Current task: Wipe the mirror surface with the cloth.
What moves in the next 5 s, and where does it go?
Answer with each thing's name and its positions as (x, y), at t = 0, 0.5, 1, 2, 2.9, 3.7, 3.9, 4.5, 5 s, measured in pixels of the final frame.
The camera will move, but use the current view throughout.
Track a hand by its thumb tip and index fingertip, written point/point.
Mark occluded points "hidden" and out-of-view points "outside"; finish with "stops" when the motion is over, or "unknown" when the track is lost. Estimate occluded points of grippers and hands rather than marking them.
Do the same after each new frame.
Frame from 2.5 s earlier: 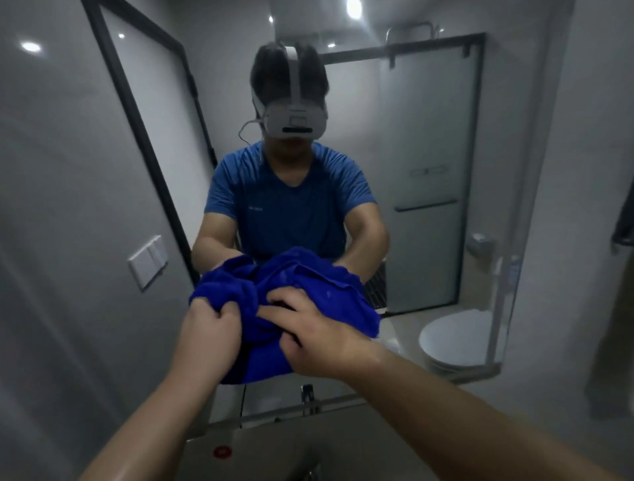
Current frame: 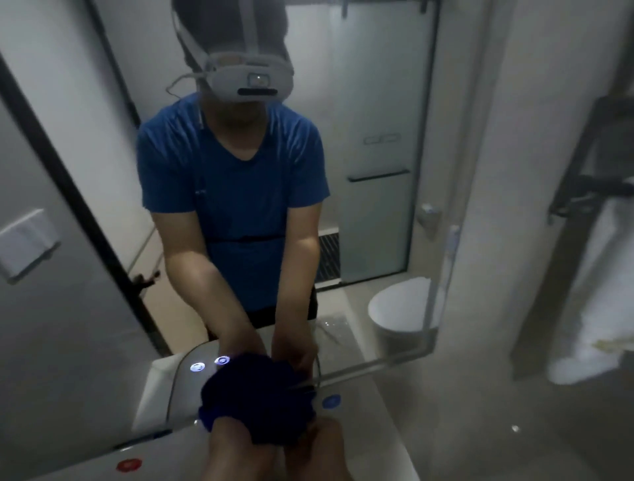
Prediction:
blue cloth: hidden hidden (468, 311) (480, 244) outside outside outside hidden outside

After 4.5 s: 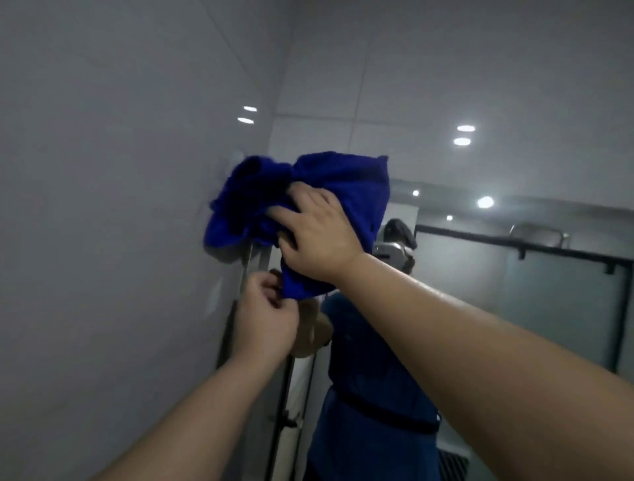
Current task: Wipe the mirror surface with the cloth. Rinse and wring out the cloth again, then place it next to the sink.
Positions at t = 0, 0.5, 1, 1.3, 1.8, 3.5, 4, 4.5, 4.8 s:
blue cloth: (302, 208) outside outside outside outside outside outside outside outside
left hand: (291, 298)/(282, 285) outside outside outside outside outside outside outside outside
right hand: (281, 240)/(272, 217) outside outside outside outside outside outside outside outside

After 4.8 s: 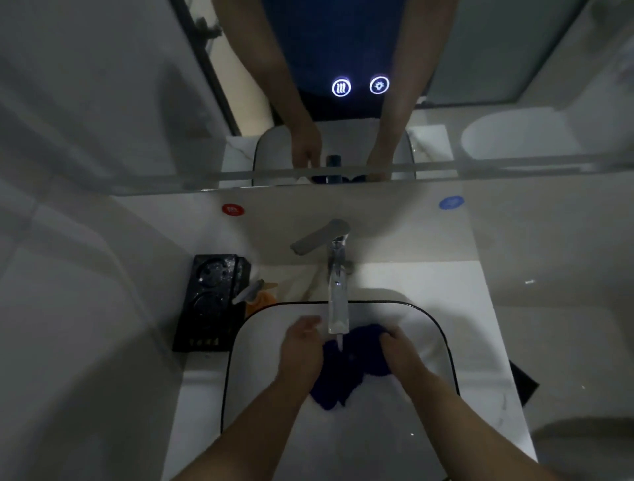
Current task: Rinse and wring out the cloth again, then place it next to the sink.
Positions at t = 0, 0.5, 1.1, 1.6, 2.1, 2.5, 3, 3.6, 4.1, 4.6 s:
blue cloth: (347, 362) (346, 367) (356, 421) (364, 384) (357, 401) (362, 413) (346, 422) (347, 399) (338, 417) (351, 401)
left hand: (311, 326)/(323, 323) (287, 255)/(297, 279) (355, 440)/(318, 357) (362, 421)/(353, 383) (346, 352)/(381, 371) (391, 425)/(394, 418) (369, 469)/(364, 437) (350, 410)/(340, 385) (358, 451)/(359, 434) (354, 422)/(348, 422)
right hand: (384, 341)/(375, 335) (397, 361)/(400, 370) (345, 390)/(354, 411) (431, 306)/(417, 323) (370, 434)/(368, 428) (407, 442)/(373, 419) (376, 416)/(346, 351) (369, 438)/(366, 419) (367, 420)/(346, 353) (376, 415)/(369, 391)

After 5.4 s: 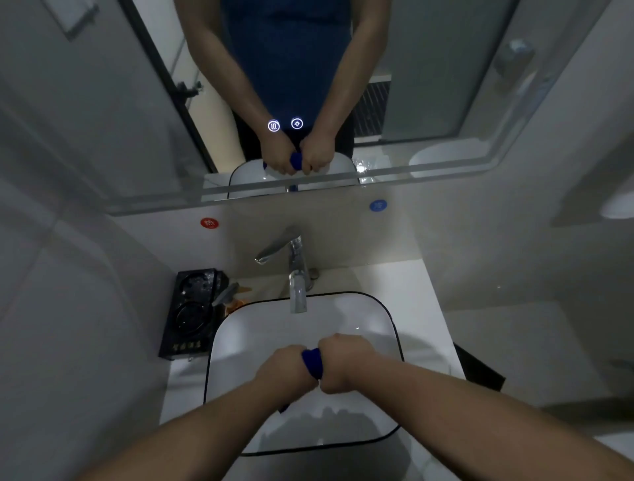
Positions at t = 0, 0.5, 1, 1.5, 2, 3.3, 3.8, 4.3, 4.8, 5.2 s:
blue cloth: (312, 363) (322, 371) (285, 340) (282, 345) (314, 368) (303, 368) (297, 346) (320, 329) (316, 338) (352, 466)
left hand: (312, 376)/(308, 371) (322, 375)/(316, 361) (306, 335)/(307, 339) (309, 360)/(307, 359) (314, 404)/(315, 380) (291, 332)/(289, 324) (292, 319)/(303, 327) (306, 343)/(306, 326) (273, 399)/(270, 350) (318, 396)/(263, 300)
right hand: (331, 380)/(326, 361) (330, 405)/(332, 393) (319, 359)/(314, 368) (322, 369)/(310, 353) (330, 381)/(316, 356) (281, 369)/(287, 368) (293, 332)/(287, 329) (380, 298)/(358, 307) (403, 278)/(385, 296) (332, 297)/(308, 322)

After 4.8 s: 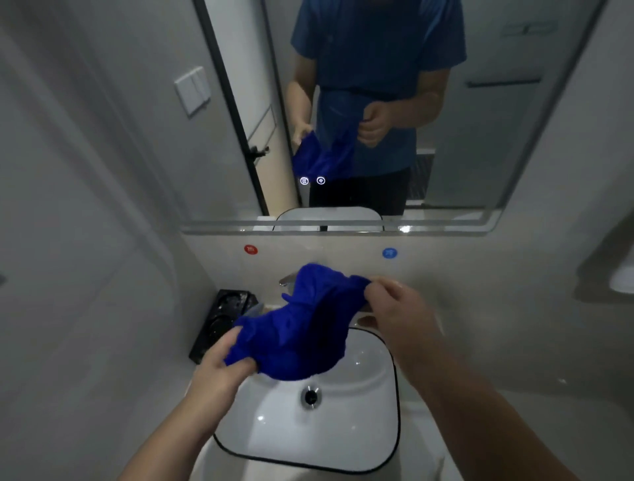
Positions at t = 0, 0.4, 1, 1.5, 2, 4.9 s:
blue cloth: (300, 327) (290, 374) (260, 345) (241, 314) (266, 294) hidden
left hand: (263, 370)/(269, 336) (291, 362)/(268, 291) (253, 270)/(247, 297) (203, 225)/(214, 245) (173, 262)/(191, 244) unknown
right hand: (367, 291)/(352, 301) (298, 274)/(278, 277) (350, 265)/(324, 265) (301, 344)/(298, 340) (408, 267)/(395, 268) unknown

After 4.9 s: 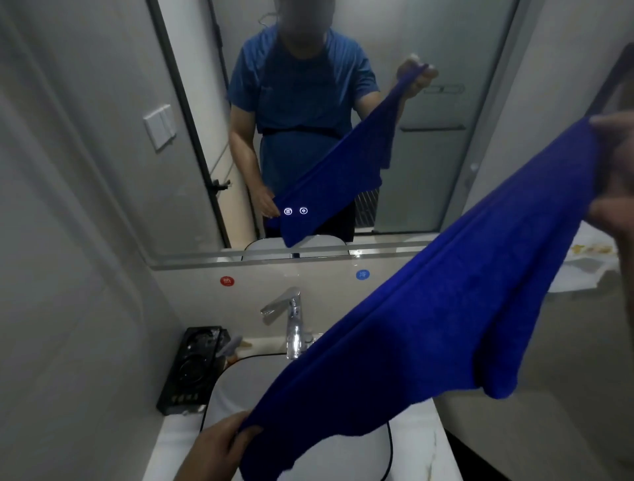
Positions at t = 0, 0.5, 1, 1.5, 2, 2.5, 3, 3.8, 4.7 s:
blue cloth: hidden hidden hidden (321, 389) (285, 392) (296, 379) (341, 364) (330, 377) (349, 367)

